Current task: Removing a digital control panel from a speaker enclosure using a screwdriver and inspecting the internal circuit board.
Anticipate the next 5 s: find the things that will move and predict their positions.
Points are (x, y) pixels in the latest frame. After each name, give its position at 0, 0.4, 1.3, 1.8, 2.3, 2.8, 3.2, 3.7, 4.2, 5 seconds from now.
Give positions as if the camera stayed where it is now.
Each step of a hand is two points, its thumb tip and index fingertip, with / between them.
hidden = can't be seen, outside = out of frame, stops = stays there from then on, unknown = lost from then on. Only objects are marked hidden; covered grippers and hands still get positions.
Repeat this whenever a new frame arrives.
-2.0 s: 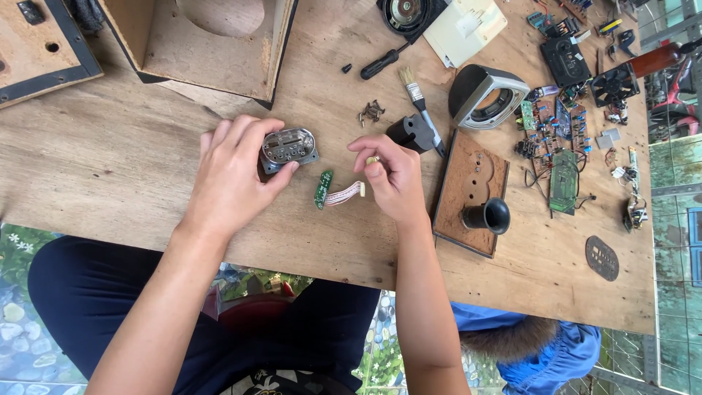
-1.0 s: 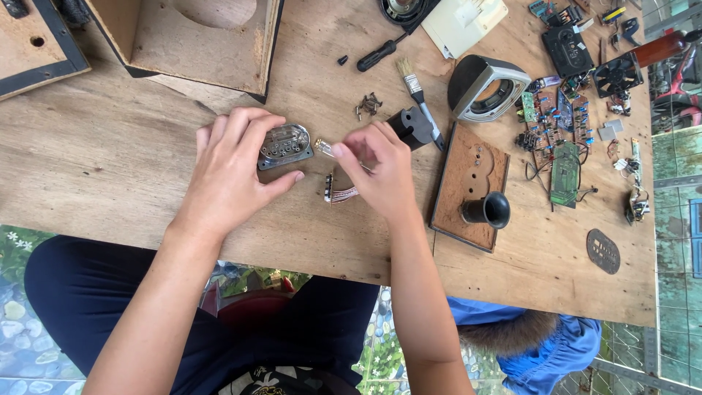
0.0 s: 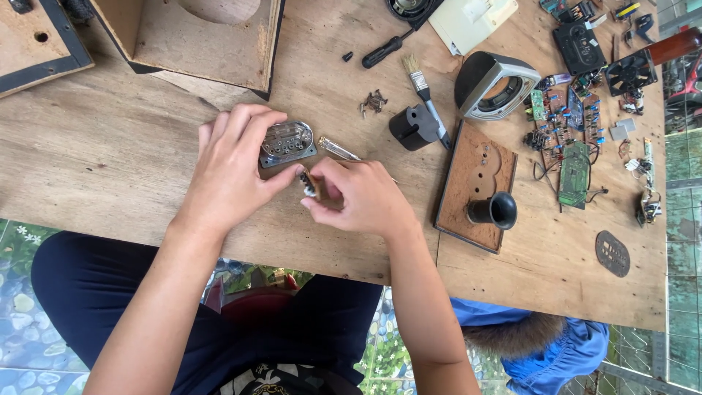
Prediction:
small green circuit board with ribbon cable: (310, 185) (367, 126) (324, 116) (324, 121) (320, 120) (314, 117) (312, 115) (311, 116) (309, 115) (310, 107)
left hand: (293, 173)/(283, 120) (288, 171)/(283, 118) (288, 170)/(283, 120) (289, 169)/(283, 120) (290, 170)/(284, 120) (287, 165)/(283, 119) (285, 164)/(287, 123) (285, 164)/(288, 127) (287, 164)/(288, 131) (286, 174)/(285, 138)
right hand: (304, 207)/(317, 186) (365, 140)/(363, 117) (310, 156)/(323, 107) (314, 155)/(325, 108) (305, 165)/(319, 103) (311, 164)/(322, 113) (311, 163)/(317, 116) (315, 162)/(316, 121) (307, 170)/(303, 132) (306, 165)/(318, 121)

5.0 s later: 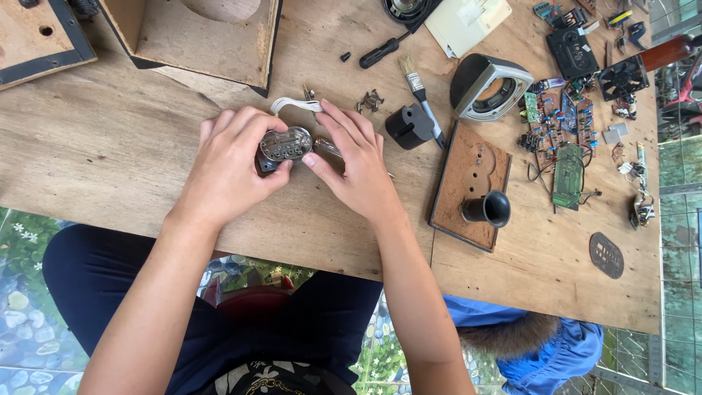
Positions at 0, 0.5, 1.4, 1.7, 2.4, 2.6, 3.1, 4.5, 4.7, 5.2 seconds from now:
oval chrome and black control panel: (284, 146) (285, 146) (284, 146) (286, 145) (285, 133) (288, 136) (306, 166) (301, 138) (300, 142) (299, 145)
left hand: (283, 169)/(284, 133) (284, 167)/(284, 132) (284, 167)/(284, 130) (284, 169)/(285, 132) (291, 148)/(270, 112) (293, 151)/(274, 111) (303, 188)/(308, 132) (298, 163)/(280, 108) (298, 159)/(286, 113) (287, 148)/(289, 123)
right hand: (304, 159)/(315, 117) (305, 155)/(325, 113) (302, 146)/(313, 118) (309, 159)/(314, 133) (324, 160)/(328, 145) (328, 157)/(328, 143) (356, 147)/(330, 143) (324, 149)/(325, 130) stops

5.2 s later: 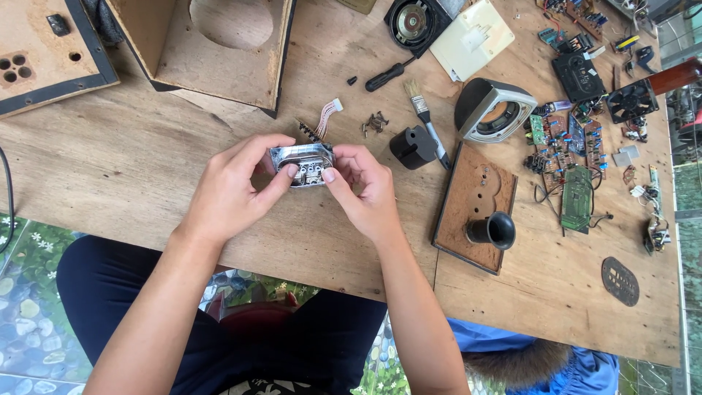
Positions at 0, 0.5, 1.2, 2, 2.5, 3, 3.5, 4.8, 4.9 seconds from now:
left hand: (291, 167)/(293, 143) (295, 172)/(295, 143) (296, 175)/(296, 142) (296, 175)/(297, 144) (297, 174)/(299, 150) (298, 174)/(297, 144) (295, 177)/(296, 146) (311, 196)/(303, 137) (310, 194)/(301, 136)

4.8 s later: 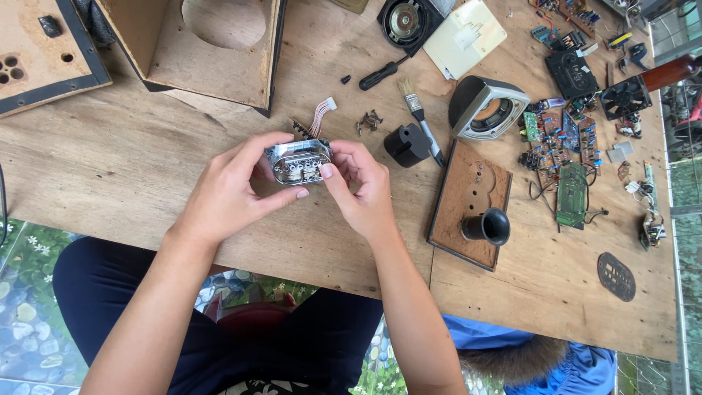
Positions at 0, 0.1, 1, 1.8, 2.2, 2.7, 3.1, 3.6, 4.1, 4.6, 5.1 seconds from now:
left hand: (304, 193)/(296, 135) (304, 191)/(294, 134) (302, 190)/(291, 133) (286, 173)/(288, 152) (284, 171)/(287, 151) (287, 177)/(292, 160) (285, 178)/(294, 159) (291, 182)/(292, 147) (283, 175)/(286, 149) (282, 179)/(288, 157) (283, 177)/(285, 158)
right hand: (323, 165)/(324, 147) (322, 166)/(323, 147) (323, 166)/(325, 147) (318, 173)/(322, 154) (318, 172)/(321, 154) (313, 176)/(322, 176) (313, 177)/(321, 177) (321, 169)/(324, 165) (307, 180)/(313, 163) stops

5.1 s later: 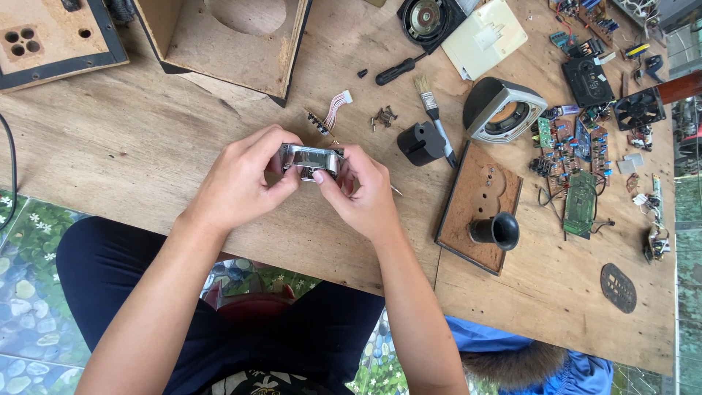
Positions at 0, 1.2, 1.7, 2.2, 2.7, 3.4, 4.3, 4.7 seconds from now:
left hand: (298, 169)/(301, 150) (302, 169)/(299, 152) (303, 171)/(299, 157) (307, 175)/(303, 144) (299, 163)/(311, 143) (298, 163)/(311, 149) (292, 166)/(309, 130) (292, 165)/(309, 129)
right hand: (319, 175)/(326, 155) (325, 171)/(325, 154) (320, 172)/(326, 157) (333, 166)/(339, 146) (326, 172)/(330, 152) (331, 171)/(342, 138) (333, 167)/(333, 148) (331, 168)/(337, 156)

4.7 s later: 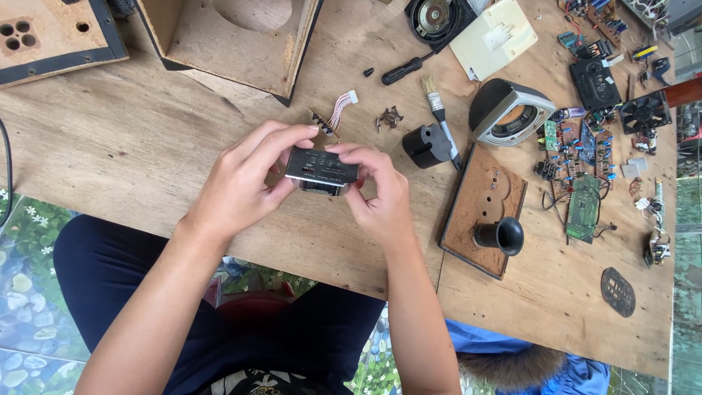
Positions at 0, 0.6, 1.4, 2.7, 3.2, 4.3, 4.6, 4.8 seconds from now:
left hand: (297, 169)/(316, 133) (297, 170)/(317, 137) (299, 169)/(319, 152) (300, 174)/(322, 158) (300, 174)/(316, 146) (306, 169)/(307, 151) (307, 170)/(308, 155) (306, 172)/(309, 158)

